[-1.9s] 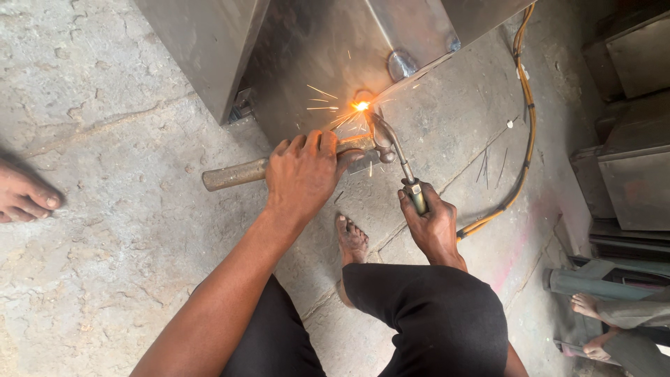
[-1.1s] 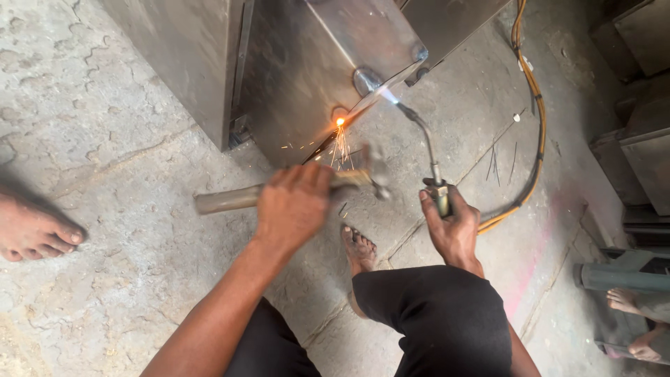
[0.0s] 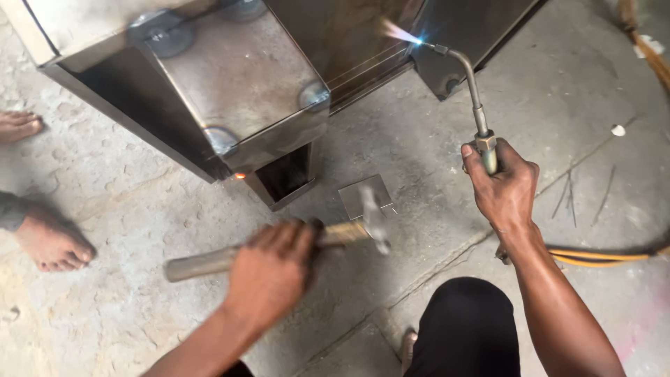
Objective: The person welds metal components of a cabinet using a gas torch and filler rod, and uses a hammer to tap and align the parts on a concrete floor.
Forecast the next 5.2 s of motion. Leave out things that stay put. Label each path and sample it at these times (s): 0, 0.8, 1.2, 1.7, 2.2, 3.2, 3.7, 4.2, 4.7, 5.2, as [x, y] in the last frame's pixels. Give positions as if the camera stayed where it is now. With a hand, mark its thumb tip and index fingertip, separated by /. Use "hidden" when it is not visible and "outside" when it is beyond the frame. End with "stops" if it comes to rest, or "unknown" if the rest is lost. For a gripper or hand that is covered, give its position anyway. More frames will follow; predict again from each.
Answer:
ball-peen hammer with wooden handle: [288, 248] [306, 198] [309, 196] [312, 196] [312, 195] [312, 196] stops
gas welding torch: [481, 124] [410, 169] [396, 173] [393, 172] [391, 173] [393, 173] [390, 175] [390, 175] [391, 176] [397, 168]
left hand: [334, 241]/[315, 221] [316, 209]/[298, 191] [318, 206]/[297, 193] [322, 204]/[298, 195] [322, 203]/[298, 195] [323, 205]/[301, 198] stops
right hand: [468, 150]/[475, 152] [414, 189]/[423, 190] [399, 189]/[406, 187] [395, 192]/[402, 187] [394, 193]/[400, 187] [396, 192]/[399, 187] [395, 195]/[398, 189] [395, 195]/[398, 188] [395, 194]/[397, 188] [401, 188]/[401, 182]

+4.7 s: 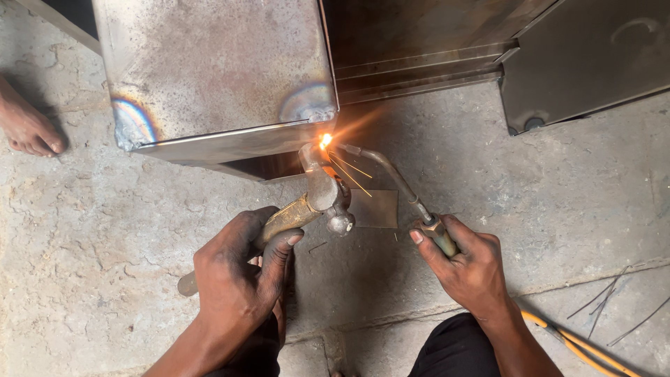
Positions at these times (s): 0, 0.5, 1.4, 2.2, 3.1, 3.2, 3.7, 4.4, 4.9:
ball-peen hammer with wooden handle: [281, 222] [279, 222] [274, 215] [294, 195] hidden hidden hidden [319, 225] [319, 225]
gas welding torch: [423, 212] [435, 205] [424, 209] [642, 203] outside outside outside outside outside
thin metal filler rod: hidden hidden hidden hidden [586, 246] [586, 240] [629, 259] hidden outside
left hand: [296, 234]/[277, 211] [293, 236]/[274, 213] [295, 229]/[276, 203] [341, 206]/[342, 178] [585, 253]/[578, 254] [567, 250]/[560, 251] [587, 274]/[590, 251] unknown
right hand: [417, 238]/[424, 229] [428, 234]/[433, 225] [422, 238]/[430, 231] [607, 214]/[603, 225] outside outside outside outside outside

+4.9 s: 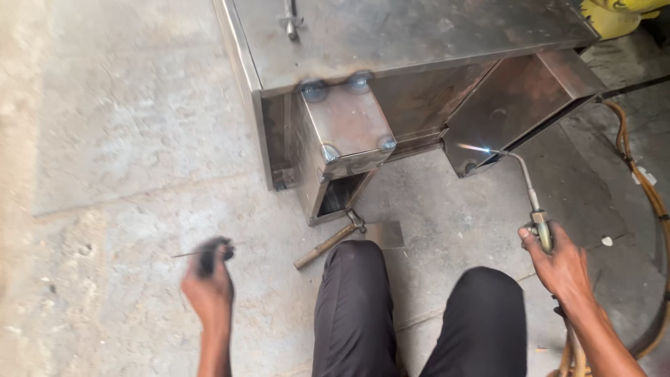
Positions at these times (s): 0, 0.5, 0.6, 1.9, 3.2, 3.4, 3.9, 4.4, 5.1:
gas welding torch: [535, 204] [454, 201] [445, 201] [429, 202] stops
thin metal filler rod: [204, 250] [354, 201] [368, 195] [395, 192] [390, 194] [391, 192] [394, 189] stops
left hand: [219, 244]/[218, 237] [335, 213]/[331, 210] [354, 209]/[352, 205] [394, 199]/[398, 192] [386, 198]/[392, 190] [385, 198]/[393, 189] [393, 192]/[396, 185] stops
right hand: [522, 232]/[536, 230] [453, 229]/[454, 218] [448, 228]/[447, 219] [437, 220]/[438, 216] [438, 217]/[440, 212] [437, 221]/[439, 216] [436, 220]/[438, 216] stops

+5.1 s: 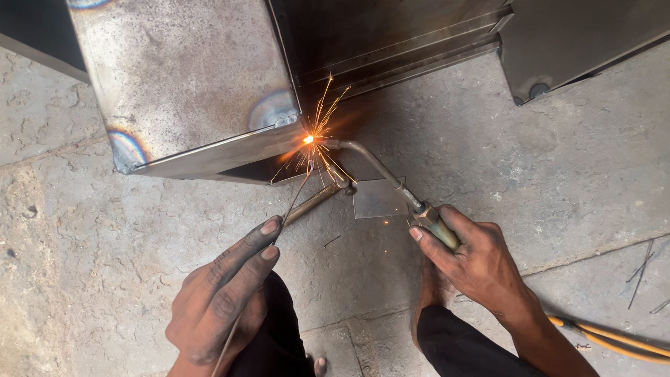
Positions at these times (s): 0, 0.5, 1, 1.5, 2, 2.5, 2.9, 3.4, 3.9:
thin metal filler rod: [271, 245] [269, 247] [271, 243] [271, 243] [270, 240] [270, 238] [272, 236] [271, 234] [260, 231]
left hand: [275, 247]/[271, 245] [272, 251]/[267, 248] [272, 247]/[267, 244] [272, 247]/[269, 244] [271, 243]/[270, 238] [271, 243]/[270, 239] [269, 241]/[270, 237] [270, 239]/[270, 232] [256, 232]/[259, 223]

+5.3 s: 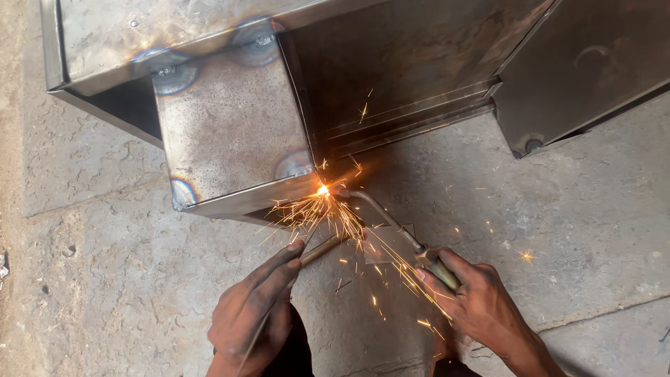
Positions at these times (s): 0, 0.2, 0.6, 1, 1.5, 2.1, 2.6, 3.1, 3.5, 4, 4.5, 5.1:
ball-peen hammer with wooden handle: [322, 249] [322, 249] [322, 249] [308, 242] [255, 293] outside hidden hidden [207, 109] hidden hidden hidden
gas welding torch: [415, 244] [413, 244] [475, 235] [545, 222] [557, 225] [555, 224] [553, 209] [524, 217] [527, 208] [504, 154] [400, 133] [395, 113]
thin metal filler rod: [290, 264] [260, 272] hidden hidden hidden hidden hidden hidden hidden hidden hidden hidden
left hand: [295, 269]/[293, 262] [250, 279]/[252, 271] [234, 303]/[240, 295] [294, 265]/[287, 250] [283, 296]/[265, 275] [221, 316]/[201, 294] [80, 357]/[130, 366] [127, 225]/[110, 278] [190, 156]/[145, 176] [192, 172]/[133, 216] [249, 254]/[193, 241] [244, 270]/[203, 260]
right hand: [423, 278]/[427, 265] [423, 280]/[430, 267] [467, 268]/[473, 255] [521, 255]/[526, 255] [534, 263]/[539, 266] [534, 261]/[539, 262] [533, 249]/[540, 251] [511, 253]/[519, 254] [516, 247]/[524, 252] [507, 201]/[507, 187] [418, 163]/[433, 171] [420, 141]/[423, 140]

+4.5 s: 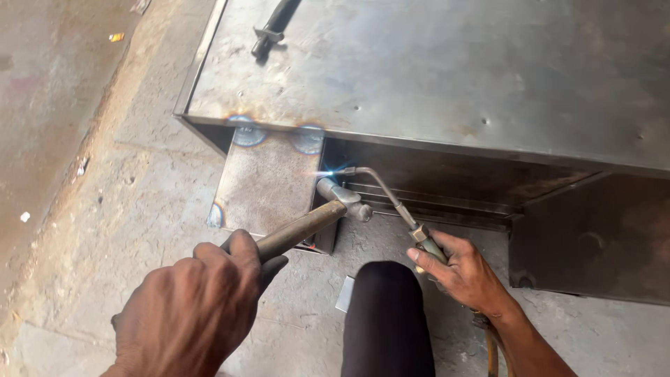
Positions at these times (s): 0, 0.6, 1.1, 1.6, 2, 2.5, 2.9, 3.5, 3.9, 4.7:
gas welding torch: [410, 221] [412, 205] [412, 203] [410, 204] [413, 203] [413, 200] [413, 195] [414, 194] stops
left hand: [253, 269]/[224, 240] [245, 278]/[224, 257] [243, 284]/[238, 247] [239, 290]/[241, 244] [248, 284]/[237, 246] [247, 280]/[231, 260] [251, 280]/[227, 257] [237, 290]/[234, 244] [232, 295]/[240, 243] [247, 277]/[230, 266]
right hand: [412, 252]/[423, 262] [419, 238]/[425, 236] [420, 236]/[429, 236] [420, 237]/[429, 236] [424, 235]/[437, 235] [426, 232]/[434, 231] [425, 227]/[443, 229] [427, 226]/[447, 226] [436, 228]/[451, 227] [434, 230]/[450, 226]

